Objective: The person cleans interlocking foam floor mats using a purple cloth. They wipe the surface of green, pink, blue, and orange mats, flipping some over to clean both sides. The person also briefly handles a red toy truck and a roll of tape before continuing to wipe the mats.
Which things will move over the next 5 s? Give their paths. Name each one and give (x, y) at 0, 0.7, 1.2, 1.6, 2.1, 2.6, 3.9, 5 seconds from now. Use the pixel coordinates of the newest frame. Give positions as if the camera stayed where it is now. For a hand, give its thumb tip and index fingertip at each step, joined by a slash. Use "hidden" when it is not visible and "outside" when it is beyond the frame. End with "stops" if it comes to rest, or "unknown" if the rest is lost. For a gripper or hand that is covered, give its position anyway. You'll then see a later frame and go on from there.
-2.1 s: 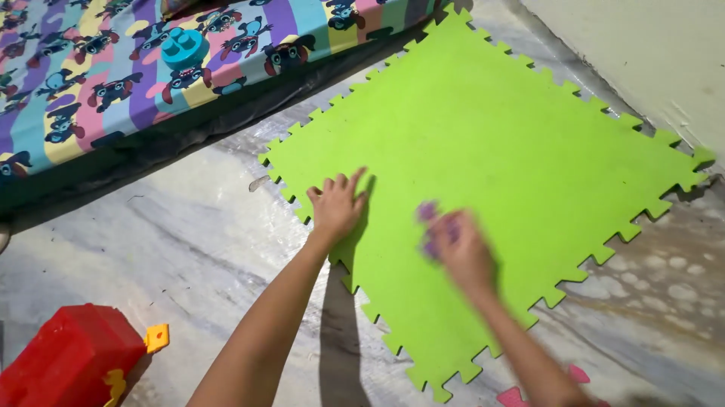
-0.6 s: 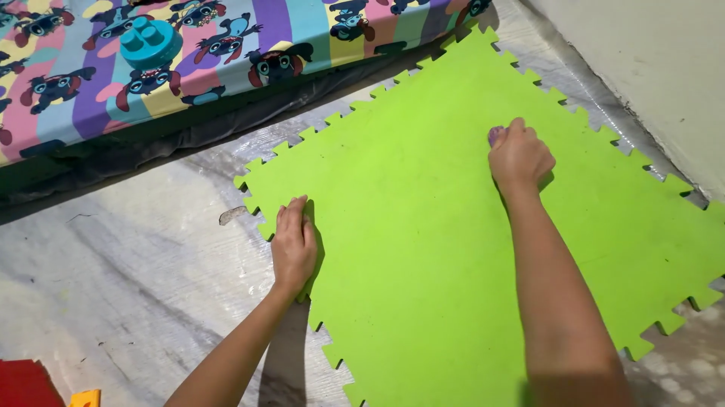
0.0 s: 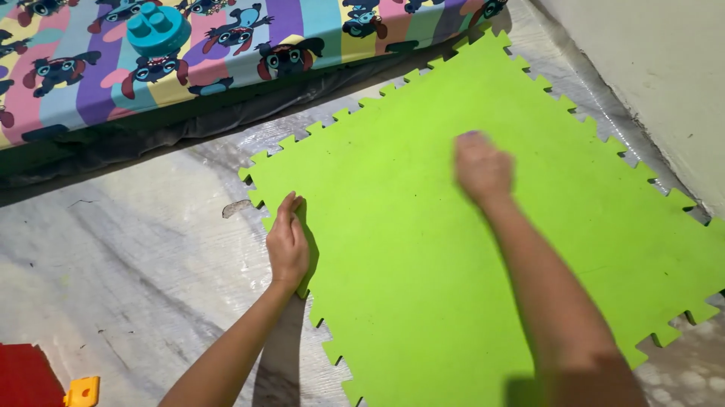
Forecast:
purple cloth: (471, 137) (313, 334) (355, 356) (455, 268) (506, 191) (352, 243) (355, 197) (369, 106)
left hand: (291, 218)/(291, 194) (298, 212)/(293, 195) (312, 317)/(334, 303) (348, 300)/(352, 259) (348, 238)/(339, 209) (318, 238)/(318, 204) (303, 239)/(300, 205) (305, 243)/(299, 211)
right hand: (453, 152)/(455, 151) (319, 310)/(305, 301) (393, 352)/(389, 323) (522, 238)/(539, 212) (500, 188)/(524, 162) (380, 273)/(368, 254) (356, 203)/(358, 191) (360, 121)/(364, 102)

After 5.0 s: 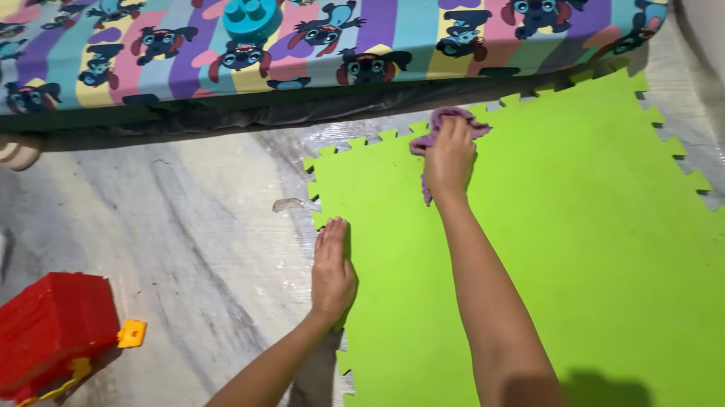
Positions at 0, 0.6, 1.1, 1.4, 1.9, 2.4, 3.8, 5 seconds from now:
purple cloth: (446, 130) (412, 139) (416, 145) (391, 174) (395, 207) (395, 206) (361, 285) (447, 215)
left hand: (338, 256)/(342, 223) (336, 251)/(339, 221) (336, 254)/(340, 224) (336, 254)/(338, 224) (337, 253)/(340, 224) (339, 253)/(340, 224) (324, 238)/(319, 216) (355, 250)/(352, 229)
right hand: (432, 143)/(442, 124) (393, 164)/(402, 140) (398, 167)/(405, 143) (384, 197)/(381, 175) (384, 230)/(381, 216) (376, 231)/(384, 209) (365, 319)/(357, 302) (447, 225)/(454, 215)

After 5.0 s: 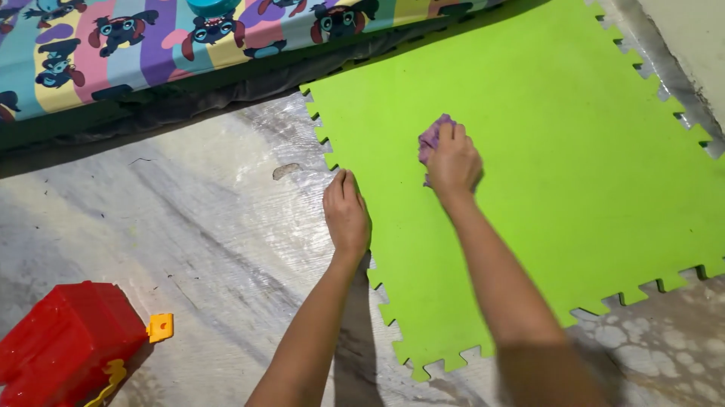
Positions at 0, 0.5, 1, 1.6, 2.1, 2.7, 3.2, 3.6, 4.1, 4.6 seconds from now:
green foam puzzle mat: (515, 164) (515, 164) (515, 164) (515, 164) (515, 164) (496, 184) (550, 192) outside (475, 217) (463, 213)
purple cloth: (434, 140) (448, 209) (474, 158) (643, 127) (467, 215) (574, 309) (533, 347) hidden outside (560, 250)
left hand: (356, 192)/(349, 172) (388, 204)/(371, 182) (392, 202)/(374, 177) (389, 200)/(373, 175) (367, 202)/(371, 175) (360, 199)/(329, 189) (414, 144)/(416, 142) outside (466, 295)/(480, 249) (368, 232)/(361, 192)
right hand: (436, 151)/(440, 138) (457, 210)/(456, 202) (475, 163)/(473, 154) (617, 145)/(618, 141) (500, 236)/(493, 228) (580, 310)/(607, 275) (404, 327)/(450, 263) unknown

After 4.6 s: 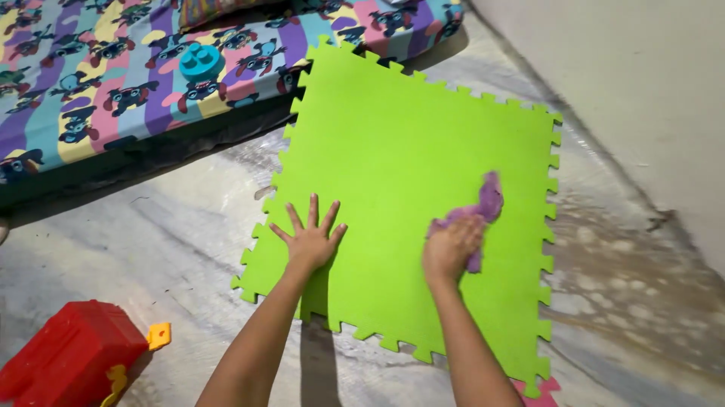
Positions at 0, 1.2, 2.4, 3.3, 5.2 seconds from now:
green foam puzzle mat: (410, 203) (427, 211) (433, 214) stops
purple cloth: (476, 215) (325, 231) (434, 130) (508, 97) (396, 271)
left hand: (346, 226)/(337, 200) (293, 235)/(284, 221) (320, 191)/(316, 178) (322, 190)/(312, 173) (372, 226)/(362, 193)
right hand: (433, 233)/(456, 217) (363, 241)/(351, 240) (443, 132)/(437, 132) (486, 122)/(494, 104) (417, 321)/(407, 285)

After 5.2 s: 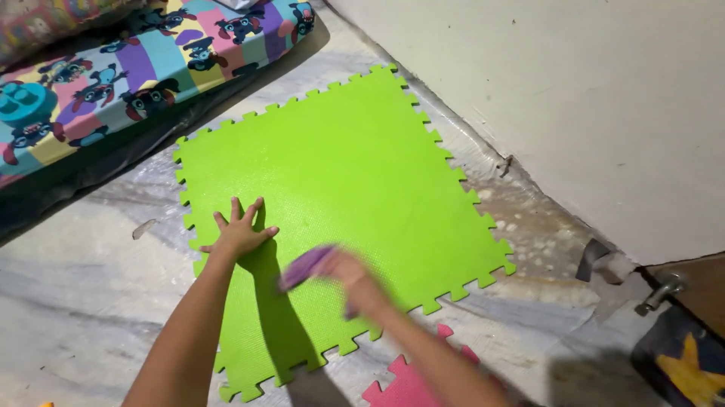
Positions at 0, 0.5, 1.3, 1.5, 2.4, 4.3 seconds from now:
green foam puzzle mat: (328, 215) (328, 215) (328, 215) (328, 215) (285, 172) (62, 168)
purple cloth: (312, 267) (347, 209) (364, 71) (296, 146) (358, 227) (216, 247)
left hand: (279, 230)/(260, 200) (283, 227)/(266, 197) (272, 232)/(267, 177) (272, 233)/(262, 179) (112, 170)/(70, 161) (251, 189)/(243, 178)
right hand: (344, 309)/(325, 278) (326, 247)/(320, 225) (356, 91)/(353, 80) (305, 163)/(290, 155) (353, 219)/(368, 203) (251, 266)/(251, 246)

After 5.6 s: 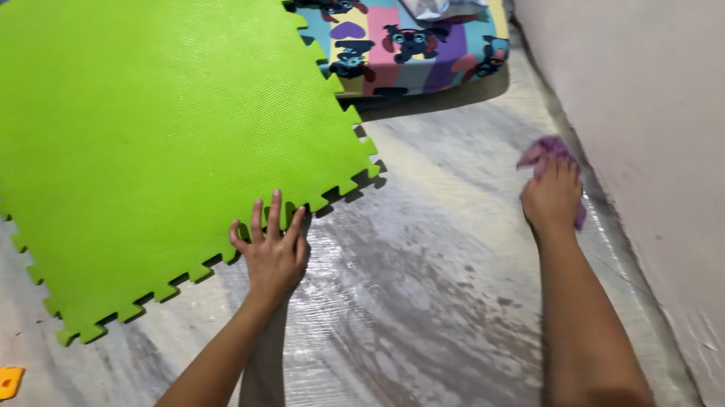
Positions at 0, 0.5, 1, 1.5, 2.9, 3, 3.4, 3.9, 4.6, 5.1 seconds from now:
purple cloth: (552, 164) (323, 321) (301, 360) (365, 277) (142, 401) (142, 401) (142, 401) (142, 401) (142, 401) (236, 335)
red toy truck: outside outside outside outside outside outside outside (408, 353) (508, 357) hidden
small yellow plastic block: (9, 382) (9, 382) (9, 382) (9, 382) (9, 382) outside (16, 363) (469, 387) outside hidden
left hand: (299, 236)/(302, 211) (294, 241)/(293, 215) (275, 260)/(265, 234) outside outside outside outside (369, 331)/(341, 264) (216, 349)/(230, 333) outside
right hand: (532, 181)/(549, 158) (356, 357)/(328, 336) (243, 388)/(238, 352) (382, 326)/(388, 294) outside outside outside (464, 369)/(476, 334) (248, 392)/(238, 374) (215, 353)/(214, 317)

